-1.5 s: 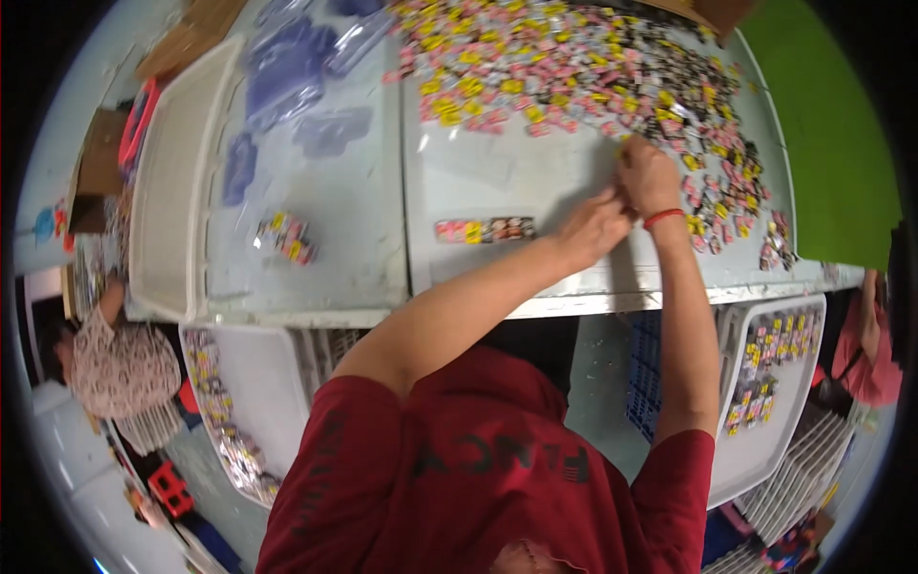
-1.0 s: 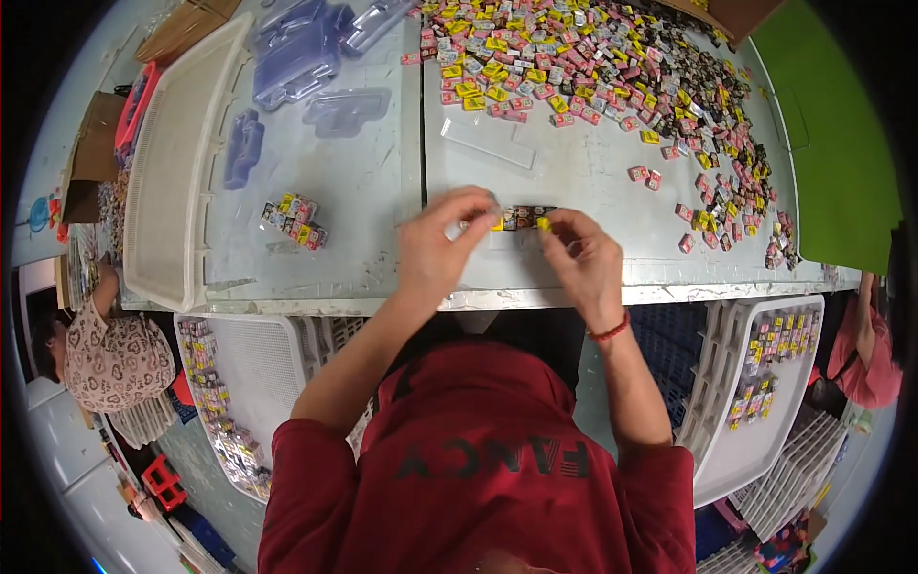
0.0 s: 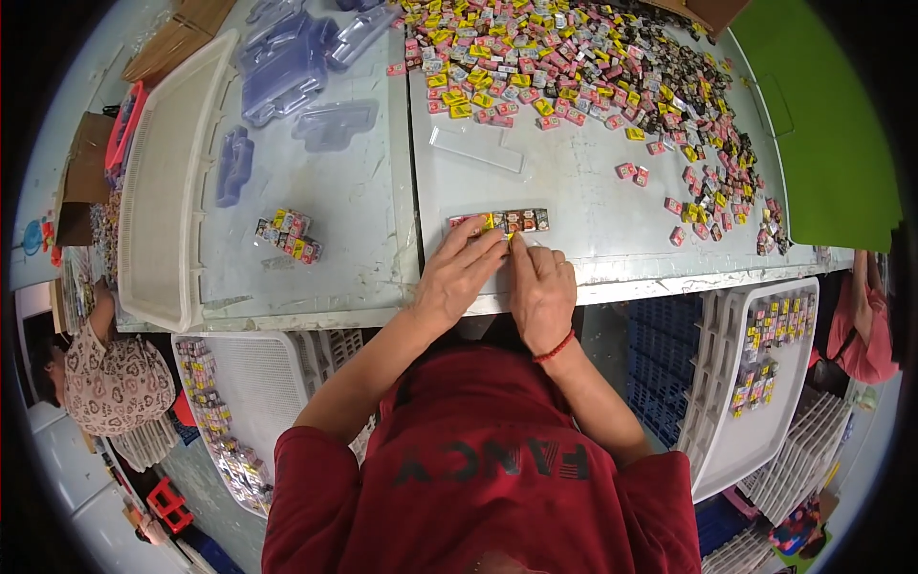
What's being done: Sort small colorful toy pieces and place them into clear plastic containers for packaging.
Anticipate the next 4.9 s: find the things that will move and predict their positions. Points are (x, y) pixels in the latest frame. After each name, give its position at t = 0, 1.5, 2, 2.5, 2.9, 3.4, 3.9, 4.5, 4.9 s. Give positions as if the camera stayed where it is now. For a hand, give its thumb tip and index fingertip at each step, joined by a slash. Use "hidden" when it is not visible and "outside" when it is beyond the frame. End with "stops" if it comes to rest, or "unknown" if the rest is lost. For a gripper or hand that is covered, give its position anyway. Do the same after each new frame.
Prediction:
clear plastic tray of toy pieces: (499, 224) (417, 242) (287, 237) stops
clear plastic blister tray: (334, 123) (334, 123) (334, 123) (334, 123) (336, 123) (340, 116) (322, 108) (498, 221) (501, 211)
yellow toy piece: hidden (426, 222) (277, 220) (284, 215) stops
left hand: (494, 266)/(500, 245) (396, 219)/(404, 222) (274, 240)/(287, 239) (269, 247)/(280, 245) (272, 249)/(283, 245) (273, 251)/(285, 243) (266, 263)/(275, 253) (474, 215)/(486, 181) (462, 198)/(451, 168)
right hand: (520, 264)/(519, 236) (523, 191)/(521, 189) (523, 192)/(521, 190) (363, 146)/(351, 130) (355, 148)/(357, 143) (366, 139)/(362, 136) (360, 85)/(364, 84) (497, 260)/(490, 225) (495, 267)/(484, 241)

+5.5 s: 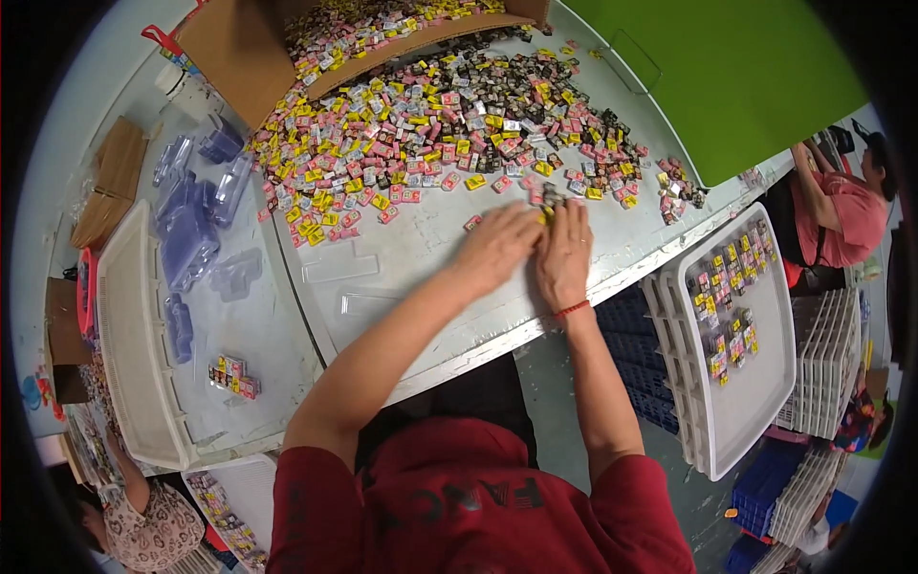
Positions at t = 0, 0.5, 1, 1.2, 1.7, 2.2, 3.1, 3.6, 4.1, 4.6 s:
yellow toy piece: hidden hidden hidden hidden (485, 205) (446, 238) (373, 303) (367, 301) stops
black toy piece: hidden hidden hidden (523, 210) (522, 216) (481, 242) (403, 292) (385, 294) stops
left hand: (527, 249)/(537, 227) (450, 228)/(455, 213) (474, 223)/(478, 211) (470, 223)/(473, 207) (484, 217)/(491, 191) (485, 210)/(489, 192) (376, 313)/(373, 296) (380, 329)/(369, 295) (357, 312)/(353, 296) (366, 321)/(364, 307)
right hand: (543, 231)/(558, 202) (556, 219)/(558, 204) (517, 209)/(518, 199) (517, 211)/(522, 200) (524, 219)/(526, 205) (529, 211)/(530, 198) (397, 308)/(390, 293) (394, 319)/(383, 299) stops

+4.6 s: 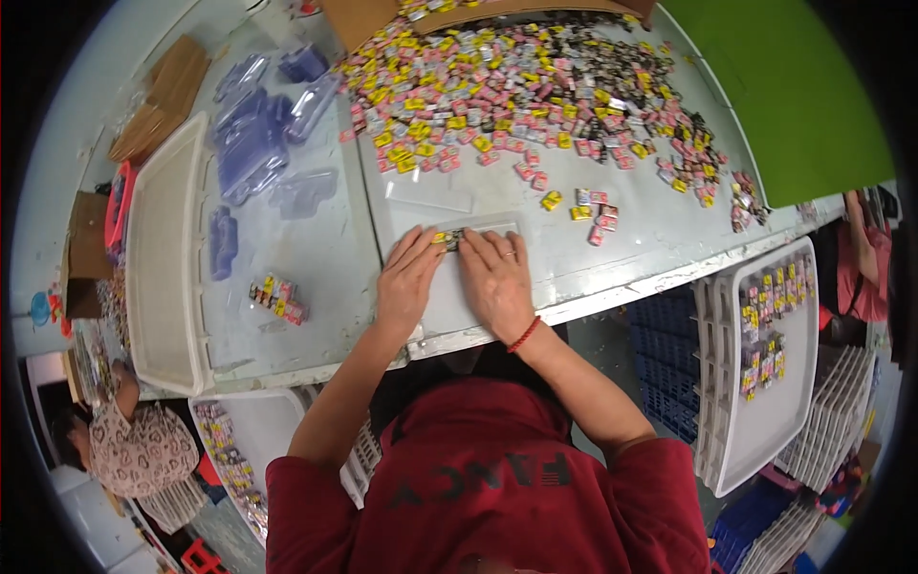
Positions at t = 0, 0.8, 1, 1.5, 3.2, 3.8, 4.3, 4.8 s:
yellow toy piece: (551, 199) (551, 204) (552, 205) (528, 181) (487, 239) (478, 237) stops
black toy piece: (453, 240) (468, 239) (471, 239) (481, 238) stops
left hand: (439, 262)/(440, 247) (550, 213)/(561, 200) (543, 215)/(550, 198) (523, 189)/(522, 169) (488, 257)/(495, 229) (457, 253)/(453, 234) (434, 265)/(430, 236) (438, 258)/(435, 243)
right hand: (471, 264)/(467, 241) (589, 199)/(603, 197) (576, 197)/(594, 193) (567, 185)/(575, 161) (555, 246)/(558, 219) stops

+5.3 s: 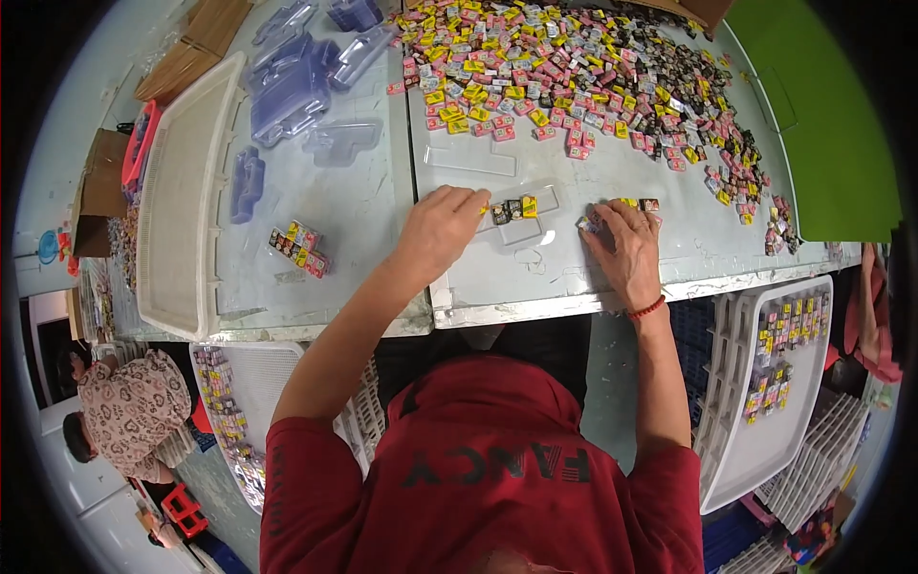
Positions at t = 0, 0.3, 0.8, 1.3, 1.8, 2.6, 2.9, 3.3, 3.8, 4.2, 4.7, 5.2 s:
yellow toy piece: (483, 210) (473, 214) (489, 218) (475, 219) (461, 221) stops
yellow toy piece: (529, 207) (529, 207) (530, 206) (509, 213) (502, 209) (502, 209) (508, 208) (508, 223) (506, 226) (506, 226) (506, 226) hidden
black toy piece: (515, 210) (515, 210) (515, 209) (504, 212) (490, 216) (490, 216) (490, 216) (490, 216) (490, 216) (490, 216) (490, 216) hidden
pink toy piece: hidden hidden hidden hidden hidden hidden hidden (636, 228) (636, 228) (636, 228) (633, 226) (557, 231)
white toy piece: (584, 224) (585, 222) (584, 222) (585, 222) (583, 225) (580, 228) (585, 230) (570, 233) (519, 225) stops
left hand: (476, 217)/(483, 197) (484, 230)/(480, 207) (498, 228)/(493, 198) (513, 234)/(517, 213) (578, 242)/(595, 226) (554, 249)/(549, 226) (526, 248)/(500, 182) (511, 272)/(508, 193) (511, 274)/(511, 202) (506, 272)/(511, 209) (488, 270)/(467, 182) (535, 237)/(541, 201)
right hand: (591, 234)/(600, 206) (590, 233)/(601, 205) (589, 234)/(600, 206) (592, 234)/(603, 202) (608, 235)/(609, 210) (607, 248)/(610, 213) (592, 244)/(588, 210) (574, 246)/(575, 221) (523, 237)/(524, 217) (536, 253)/(540, 226) (634, 233)/(637, 215) (564, 238)/(565, 224)

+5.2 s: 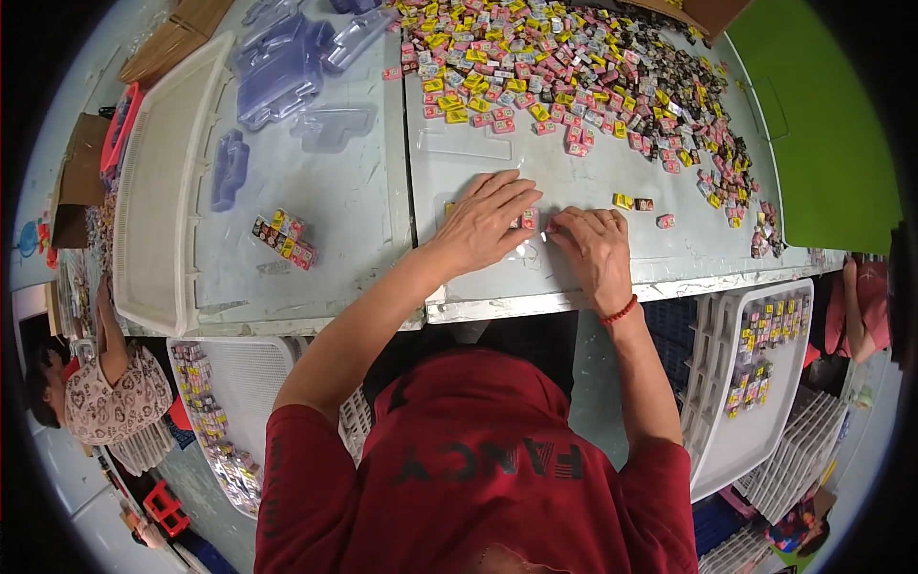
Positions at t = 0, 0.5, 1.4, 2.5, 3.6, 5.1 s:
yellow toy piece: (622, 201) (622, 201) (622, 201) (622, 201) (618, 199) (488, 241)
pink toy piece: (552, 227) (534, 213) stops
left hand: (528, 232)/(535, 197) (518, 225)/(524, 200) (515, 226)/(519, 202) (503, 271)/(517, 211) (602, 205)/(614, 190) (485, 248)/(486, 228)
right hand: (557, 234)/(560, 220) (540, 227)/(541, 214) (532, 230)/(534, 220) (549, 254)/(567, 218) (648, 234)/(661, 223) (502, 242)/(503, 227)

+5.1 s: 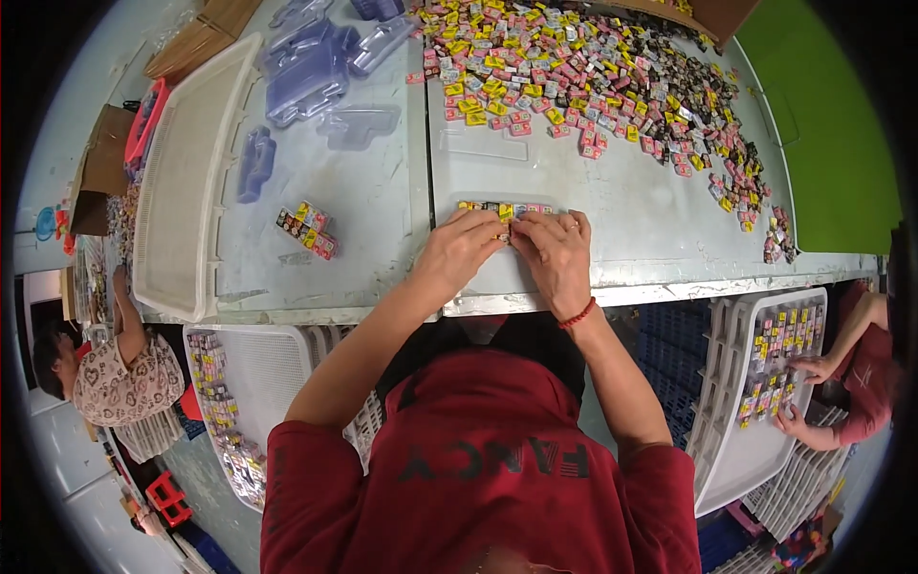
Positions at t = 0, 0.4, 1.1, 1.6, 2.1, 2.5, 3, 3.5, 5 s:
clear plastic blister tray: (508, 214) (508, 214) (512, 218) (514, 218) (508, 218) (509, 229) (514, 231) (504, 233) (316, 227)
yellow toy piece: (468, 207) (468, 207) (473, 205) (477, 204) (477, 203) (475, 208) (476, 236) (477, 261) (344, 244)
yellow toy piece: (505, 211) (505, 211) (511, 216) (514, 215) (514, 216) (512, 223) (510, 225) (502, 231) (308, 229)
yellow toy piece: (503, 237) (509, 224) hidden hidden hidden (495, 238) (505, 249) hidden (308, 207)
black toy piece: (491, 208) (491, 208) (499, 213) (501, 211) (501, 212) (498, 218) (497, 230) (494, 242) (321, 235)
dark brown toy piece: hidden hidden (509, 235) (509, 234) (509, 239) (509, 243) (518, 245) hidden (323, 211)
pink toy piece: hidden (518, 227) hidden hidden hidden (522, 247) (531, 242) hidden (333, 216)
pink toy piece: (545, 211) (545, 211) (551, 223) (555, 225) (548, 229) (542, 233) (536, 218) (530, 205) (282, 217)
white toy piece: (519, 210) (519, 210) (525, 219) (529, 218) (527, 223) (526, 227) (523, 222) (511, 222) (296, 226)
left hand: (501, 245)/(502, 225) (502, 247)/(505, 232) (492, 261)/(500, 242) (495, 275)/(499, 236) (494, 275)/(500, 238) (490, 264)/(496, 235) (499, 218)/(496, 204) (512, 206)/(502, 206) (292, 233)/(305, 238)
right hand: (517, 239)/(518, 224) (523, 243)/(523, 232) (524, 262)/(521, 234) (520, 261)/(515, 229) (520, 264)/(513, 232) (553, 253)/(556, 226) (551, 228)/(555, 211) (514, 274)/(513, 241) (453, 212)/(442, 195)

